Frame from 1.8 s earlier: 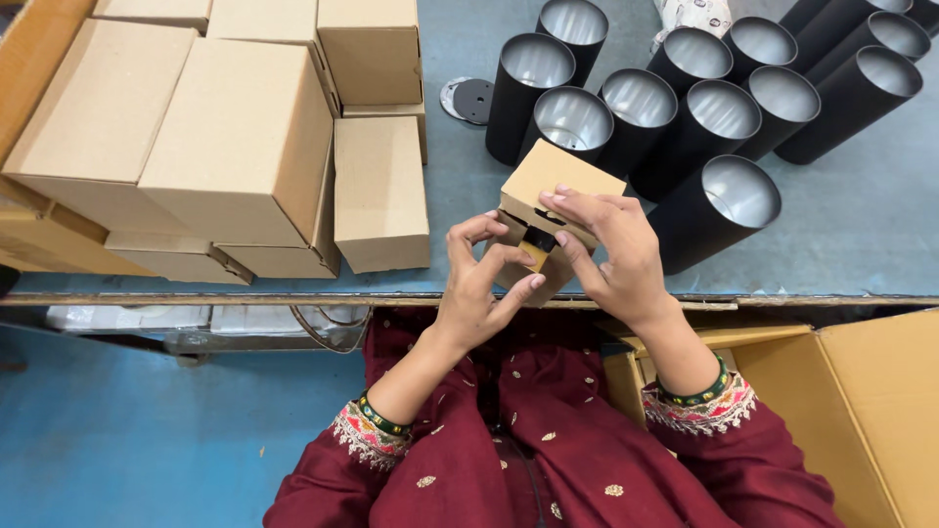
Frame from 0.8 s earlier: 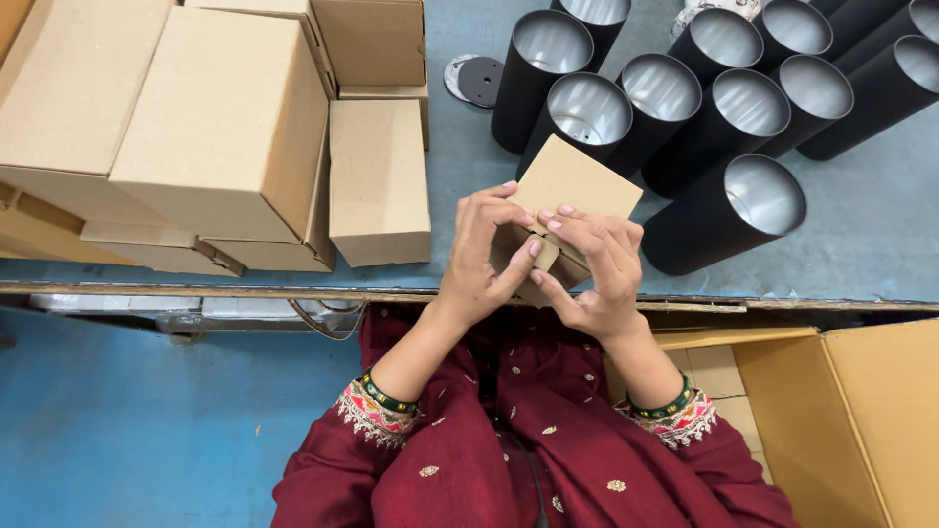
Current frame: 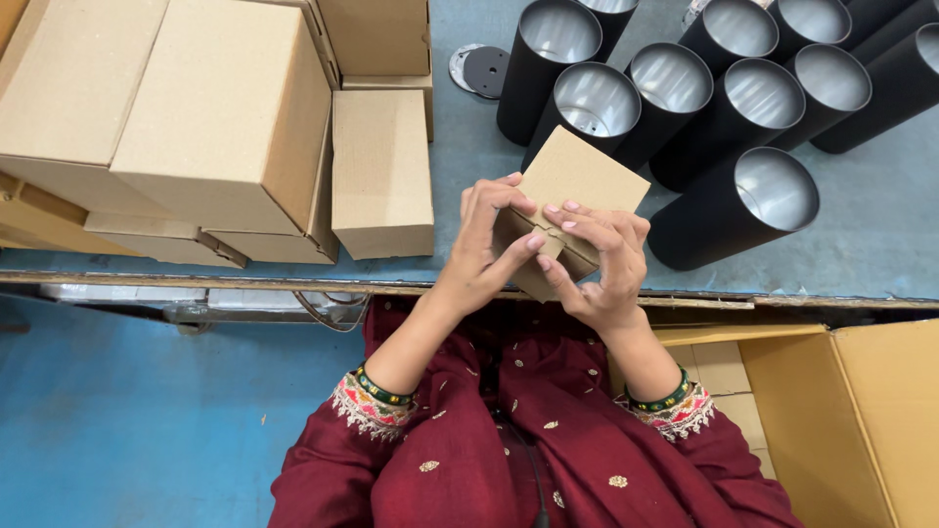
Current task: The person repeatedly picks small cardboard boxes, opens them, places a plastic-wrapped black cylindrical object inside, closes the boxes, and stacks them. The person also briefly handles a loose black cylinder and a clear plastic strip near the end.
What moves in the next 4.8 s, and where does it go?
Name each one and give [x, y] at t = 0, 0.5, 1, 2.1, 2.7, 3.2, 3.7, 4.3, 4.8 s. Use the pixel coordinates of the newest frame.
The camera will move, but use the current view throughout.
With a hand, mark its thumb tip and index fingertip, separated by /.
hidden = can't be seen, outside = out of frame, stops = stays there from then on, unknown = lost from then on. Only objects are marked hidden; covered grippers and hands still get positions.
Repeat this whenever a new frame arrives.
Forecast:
small cardboard box: [575, 202] [578, 200] [534, 271] [358, 120] [412, 197] stops
left hand: [541, 238]/[526, 202] [543, 225]/[527, 212] [505, 318]/[558, 244] [459, 335]/[444, 309] [512, 358]/[516, 345] [519, 375]/[525, 362] [527, 391]/[535, 379] [526, 391]/[535, 379] [521, 396]/[528, 382]
right hand: [541, 248]/[570, 223] [555, 230]/[569, 227] [522, 372]/[526, 347] [444, 240]/[423, 195] [727, 354]/[707, 342] [699, 449]/[714, 451] [647, 395]/[681, 391] [637, 372]/[673, 371] [651, 372]/[664, 375]

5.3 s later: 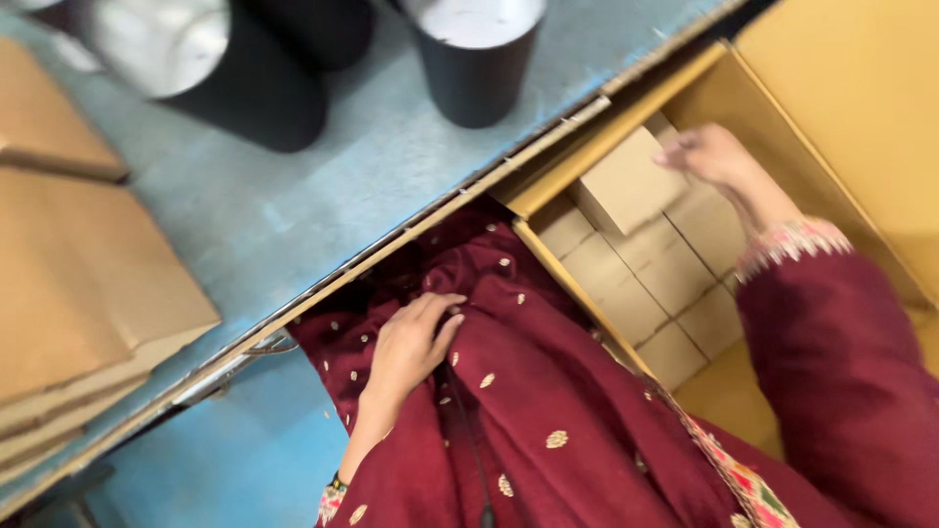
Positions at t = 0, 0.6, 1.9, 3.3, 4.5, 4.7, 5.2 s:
small cardboard box: [631, 182] [579, 217] [269, 197] [271, 159] [291, 176] [263, 189] [281, 166]
left hand: [459, 318]/[459, 299] [565, 316]/[466, 265] [276, 196]/[209, 140] [315, 218]/[250, 183] [169, 108]/[94, 66] [119, 77]/[84, 39] [157, 94]/[184, 70]
right hand: [646, 157]/[653, 155] [689, 118]/[690, 132] [208, 141]/[202, 114] [292, 107]/[140, 20] outside [301, 132]/outside [353, 191]/[305, 128]

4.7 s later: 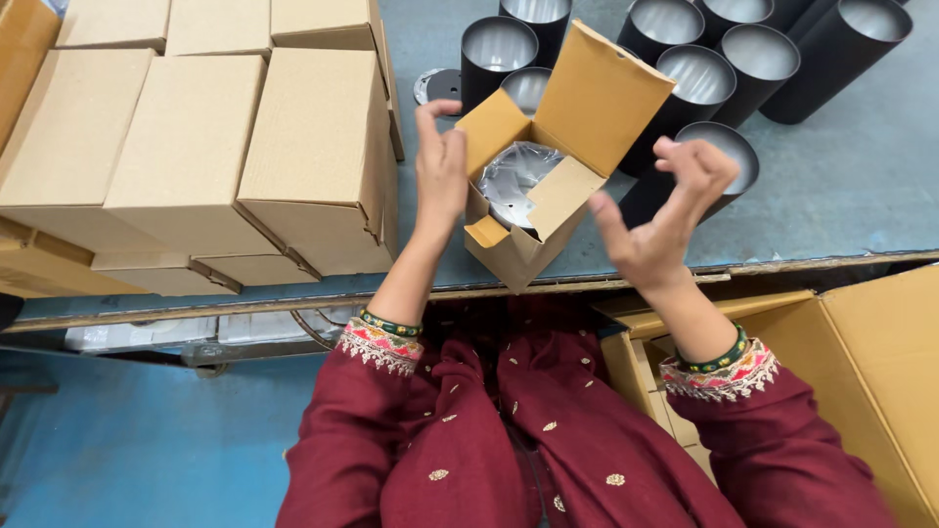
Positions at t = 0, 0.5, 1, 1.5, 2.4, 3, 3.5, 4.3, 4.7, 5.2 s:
small cardboard box: [528, 213] [528, 211] [535, 209] [532, 213] [541, 214] [544, 209] [565, 239] [566, 241] [562, 235] [555, 230]
black metal cylinder: [514, 191] [514, 191] [534, 192] [552, 183] [560, 189] [555, 194] [587, 133] [730, 279] [669, 208] [660, 192]
clear plastic bag: [516, 176] [516, 176] [534, 183] [546, 156] [558, 176] [552, 200] [559, 187] [571, 210] [561, 219] [557, 215]
left hand: [459, 128]/[457, 105] [460, 145]/[480, 142] [464, 188]/[483, 166] [527, 204]/[523, 202] [543, 214]/[538, 181] [584, 263]/[557, 132] [601, 248]/[500, 103] [538, 230]/[537, 229] [551, 220]/[549, 188] [460, 180]/[432, 132]
right hand: [590, 194]/[651, 143] [550, 248]/[573, 197] [553, 277]/[576, 238] [550, 236]/[563, 201] [569, 168]/[570, 163] [602, 215]/[594, 207] [606, 198]/[615, 169] [726, 317]/[744, 300] [648, 240]/[646, 219] [621, 299]/[675, 254]

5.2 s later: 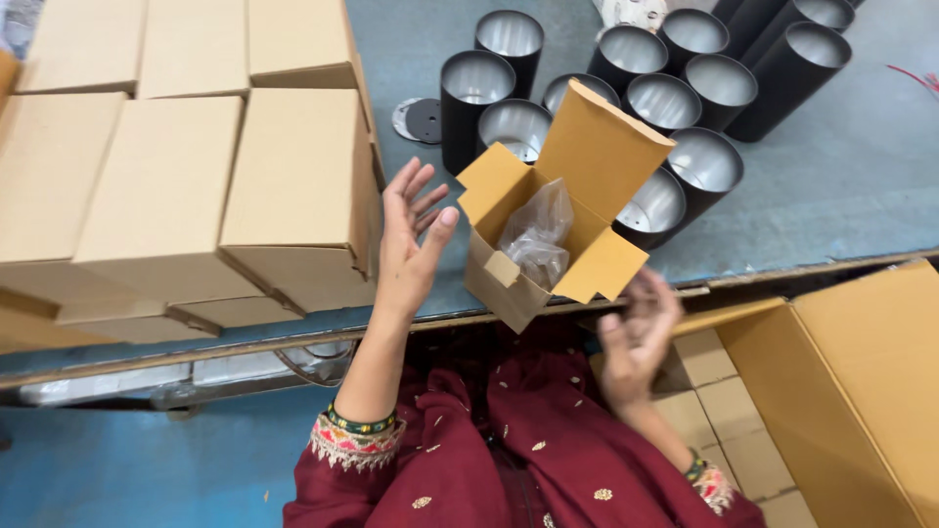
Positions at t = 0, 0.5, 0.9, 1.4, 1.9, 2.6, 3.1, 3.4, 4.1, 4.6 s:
small cardboard box: [536, 252] [530, 262] [545, 254] [524, 239] [528, 237] [522, 230] stops
clear plastic bag: [537, 238] [539, 252] [553, 255] hidden hidden hidden hidden hidden hidden hidden
left hand: [441, 208]/[410, 162] [472, 236]/[471, 191] [548, 305]/[527, 227] [553, 309]/[550, 249] [547, 293]/[547, 244] [534, 307]/[532, 282] [522, 309]/[524, 290] [524, 288]/[518, 273] [516, 273]/[510, 258] [505, 277]/[492, 258]
right hand: [603, 317]/[652, 270] [525, 325]/[600, 268] [527, 315]/[593, 256] [538, 299]/[561, 256] [615, 96]/[596, 78] [533, 259]/[529, 243] [534, 279]/[528, 264] [527, 271]/[526, 257] [511, 291]/[524, 256] [514, 277]/[530, 255]

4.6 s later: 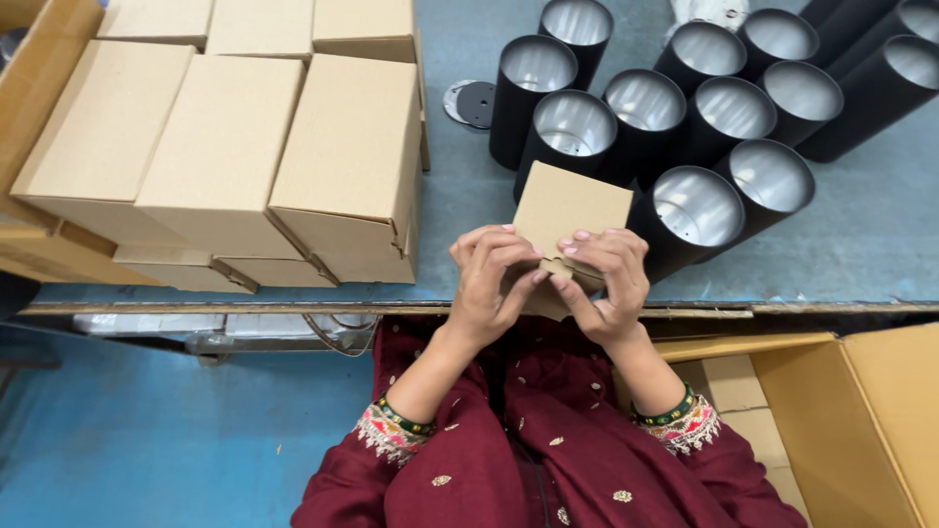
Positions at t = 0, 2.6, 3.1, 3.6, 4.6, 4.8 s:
small cardboard box: [566, 227] hidden hidden [148, 7] stops
right hand: [553, 273]/[573, 253] [609, 317]/[624, 297] [604, 330]/[611, 314] [554, 323]/[555, 308] [655, 224]/[681, 194] [594, 308]/[606, 300]

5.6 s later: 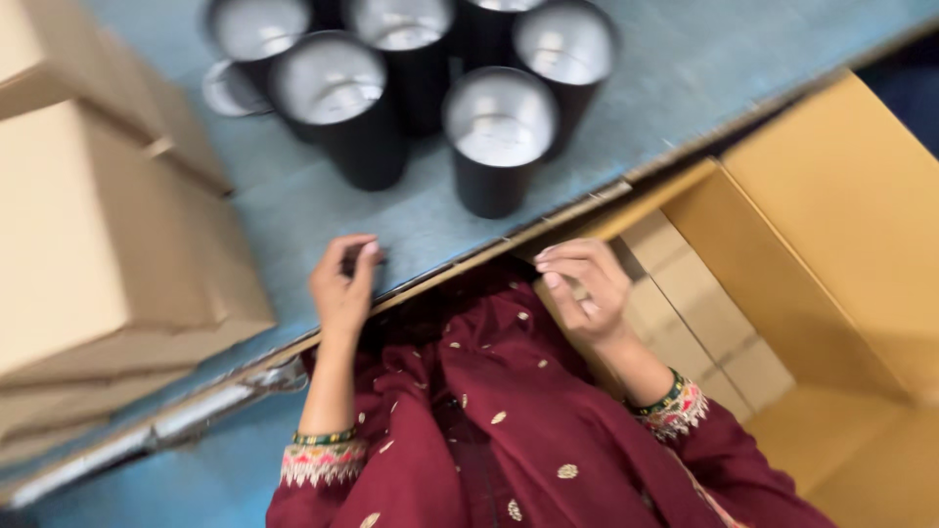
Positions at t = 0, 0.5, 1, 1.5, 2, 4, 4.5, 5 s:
black metal cylinder: [261, 37] [261, 37] [294, 54] [287, 71] [213, 69] [352, 34] [341, 23] [247, 51]
left hand: [371, 246]/[369, 241] [291, 133]/[287, 119] [209, 2]/outside [284, 94]/[305, 60] [204, 126]/[255, 89] outside/[337, 3] outside [298, 27]/[257, 11]
right hand: [548, 266]/[547, 266] [430, 114]/[438, 21] [458, 127]/[457, 42] [476, 200]/[469, 111] [542, 188]/[534, 173] unknown

